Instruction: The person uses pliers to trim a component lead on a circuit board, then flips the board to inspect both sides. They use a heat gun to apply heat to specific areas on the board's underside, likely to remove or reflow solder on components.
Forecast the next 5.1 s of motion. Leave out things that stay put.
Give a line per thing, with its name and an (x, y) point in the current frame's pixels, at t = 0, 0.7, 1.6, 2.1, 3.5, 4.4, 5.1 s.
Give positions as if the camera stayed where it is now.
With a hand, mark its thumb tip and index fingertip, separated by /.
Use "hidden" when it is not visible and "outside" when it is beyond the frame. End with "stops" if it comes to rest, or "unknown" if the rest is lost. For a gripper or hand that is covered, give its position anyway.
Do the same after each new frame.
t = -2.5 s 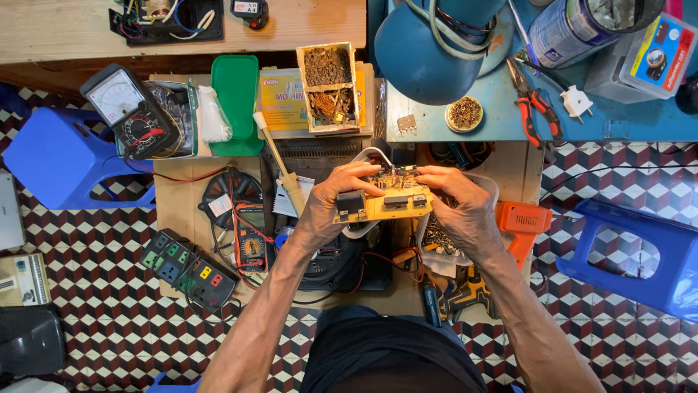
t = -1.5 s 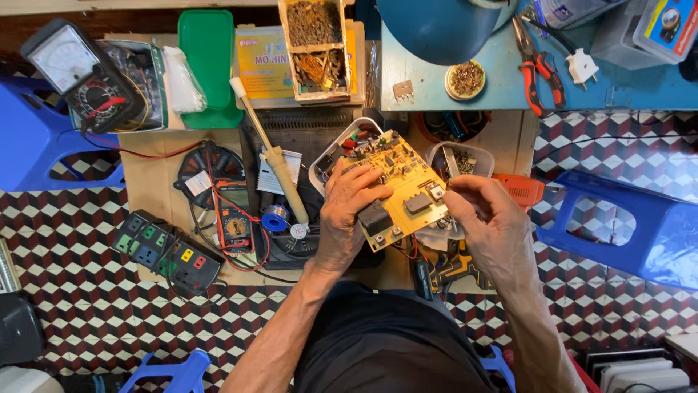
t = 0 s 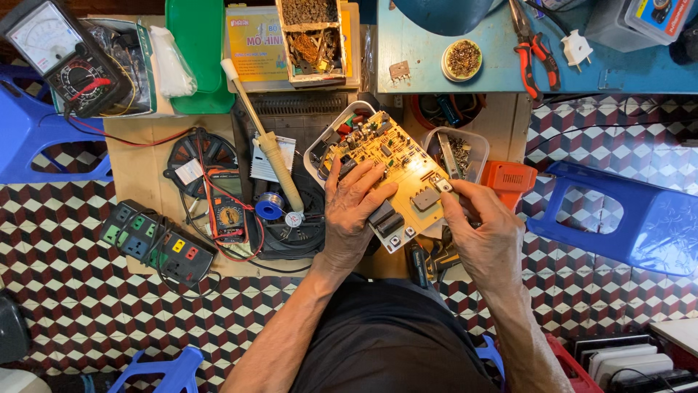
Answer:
green and yellow circuit board: (390, 178) (390, 178) (395, 171) (387, 168) (390, 147) (393, 139) (393, 139)
left hand: (400, 209)/(396, 186) (398, 208)/(393, 185) (392, 190)/(388, 165) (381, 186)/(383, 166) (380, 143)/(381, 128) (381, 131)/(387, 126) (383, 127)/(387, 123)
right hand: (445, 201)/(449, 185) (443, 198)/(448, 183) (468, 175)/(456, 158) (460, 169)/(459, 145) (432, 122)/(413, 108) (434, 110)/(415, 101) (435, 110)/(414, 103)

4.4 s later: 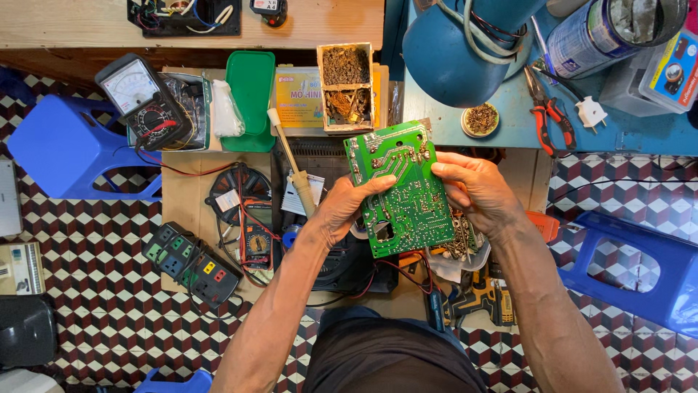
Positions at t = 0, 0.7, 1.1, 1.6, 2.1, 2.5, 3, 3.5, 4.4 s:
green and yellow circuit board: (400, 188) (400, 188) (401, 187) (400, 183) (406, 178) (406, 185) (407, 189) (414, 193) (419, 193)
left hand: (389, 181)/(396, 175) (390, 177)/(396, 173) (391, 178)/(398, 173) (390, 174)/(398, 168) (391, 167)/(402, 164) (371, 157)/(394, 150) (390, 169)/(408, 165) (415, 192)/(426, 189) (425, 202)/(426, 200)
right hand: (437, 166)/(423, 155) (438, 165)/(422, 157) (440, 166)/(423, 157) (441, 163)/(428, 168) (446, 179)/(436, 179) (448, 189)/(436, 189) (444, 190)/(434, 185) (445, 171)/(449, 164) (445, 170)/(447, 169)

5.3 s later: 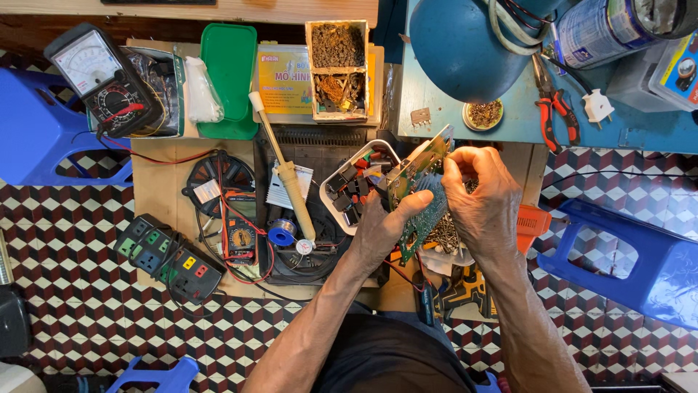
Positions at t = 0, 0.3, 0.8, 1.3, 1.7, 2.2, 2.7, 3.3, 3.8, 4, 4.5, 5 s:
green and yellow circuit board: (419, 188) (418, 187) (418, 187) (418, 188) (418, 188) (417, 189) (420, 189) (381, 172) (365, 184) (353, 189) (324, 216) (299, 232)
orange soldering gun: (532, 223) (532, 223) (532, 223) (532, 223) (532, 223) (532, 223) (532, 223) (532, 223) (548, 213) (575, 224) (658, 277) (582, 197)
left hand: (426, 197)/(427, 191) (424, 197)/(426, 193) (425, 195)/(425, 188) (427, 199)/(429, 180) (427, 201)/(430, 185) (427, 201)/(430, 183) (426, 199)/(429, 177) (360, 166)/(367, 154) (341, 170)/(350, 156) (327, 175)/(337, 161) (292, 206)/(301, 187) (266, 225)/(278, 207)
right hand: (447, 163)/(454, 162) (448, 164)/(452, 162) (448, 163)/(451, 162) (450, 163)/(453, 163) (449, 165)/(454, 163) (447, 166)/(453, 164) (447, 163)/(452, 161) (525, 252)/(535, 251) (510, 233)/(539, 230) (535, 244)/(564, 238) (537, 219)/(539, 214) (511, 157)/(517, 155)

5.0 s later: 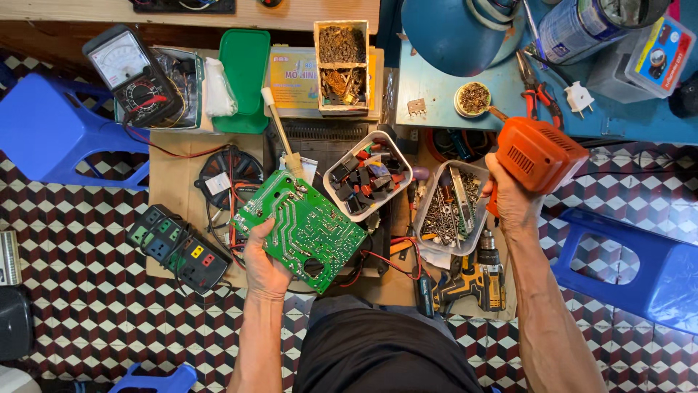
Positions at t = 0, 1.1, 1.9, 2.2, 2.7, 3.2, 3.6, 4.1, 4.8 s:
green and yellow circuit board: (300, 229) (306, 226) (291, 241) (276, 265) (272, 269) (219, 262) (221, 265) (226, 302) (233, 290)
orange soldering gun: (538, 157) (523, 160) (510, 166) (508, 165) (508, 172) (462, 264) (359, 310) (300, 279) (289, 256)
left hand: (270, 219)/(281, 205) (277, 215)/(288, 202) (259, 233)/(270, 219) (240, 262)/(250, 245) (239, 265)/(246, 248) (182, 261)/(195, 243) (190, 257)/(207, 241) (199, 293)/(220, 276) (204, 276)/(224, 259)
right hand: (490, 157)/(495, 156) (478, 167)/(483, 169) (476, 168)/(499, 155) (475, 165)/(494, 157) (475, 167)/(490, 162) (442, 236)/(454, 218) (369, 287)/(378, 290) (322, 261)/(328, 248) (306, 233)/(315, 220)

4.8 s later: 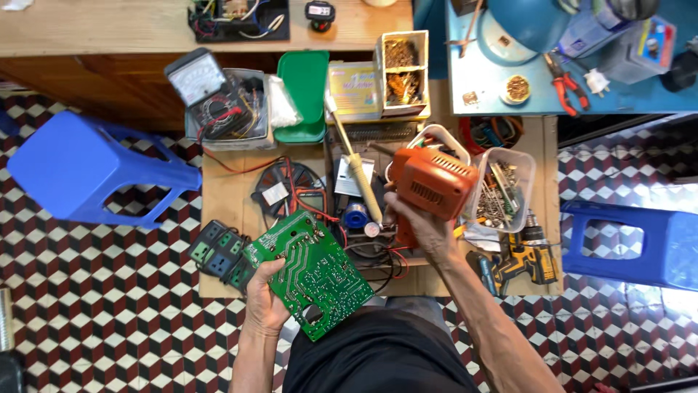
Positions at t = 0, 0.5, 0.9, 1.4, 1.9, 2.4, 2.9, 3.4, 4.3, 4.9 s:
green and yellow circuit board: (309, 273) (317, 267) (312, 275) (313, 275) (339, 262) (369, 244) (382, 246) (384, 227) (398, 199) (402, 192)
orange soldering gun: (432, 184) (443, 211) (406, 200) (428, 189) (478, 144) (471, 134) (465, 127) (511, 143) (513, 126) (510, 125)
blue solder wire spool: (356, 216) (356, 216) (356, 216) (378, 213) (431, 172) (424, 140) stops
left hand: (281, 260)/(295, 244) (291, 254)/(308, 241) (283, 264)/(298, 248) (285, 259)/(303, 245) (313, 242)/(331, 229) (339, 224)/(352, 215) (355, 225)/(370, 218) (361, 204)/(376, 199) (379, 175)/(389, 175) (381, 168)/(390, 168)
right hand: (391, 201)/(390, 194) (410, 229)/(414, 208) (378, 213)/(377, 201) (389, 198)/(390, 186) (439, 159)/(441, 150) (448, 147)/(447, 131) (449, 138)/(452, 123) (471, 147)/(477, 133) (477, 129)/(476, 132) (476, 128)/(475, 131)

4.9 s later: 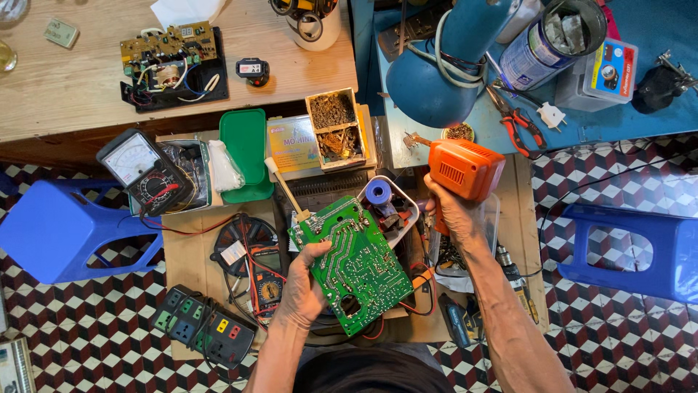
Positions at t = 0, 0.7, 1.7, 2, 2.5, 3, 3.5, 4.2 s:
green and yellow circuit board: (351, 264) (349, 265) (346, 266) (346, 267) (347, 267) (361, 248) (394, 214) (398, 197)
orange soldering gun: (465, 171) (465, 170) (468, 169) (467, 170) (470, 167) (485, 176) (531, 214) (507, 234)
left hand: (325, 245)/(339, 237) (323, 244)/(337, 237) (321, 245)/(337, 237) (321, 246)/(336, 237) (321, 246)/(336, 237) (342, 227)/(360, 221) (377, 193)/(390, 193) (378, 181)/(392, 176)
right hand: (428, 180)/(431, 179) (429, 178)/(431, 183) (430, 179)/(434, 182) (430, 179)/(433, 180) (433, 175)/(434, 174) (446, 182)/(446, 178) (490, 221)/(477, 216) (454, 237)/(457, 220)

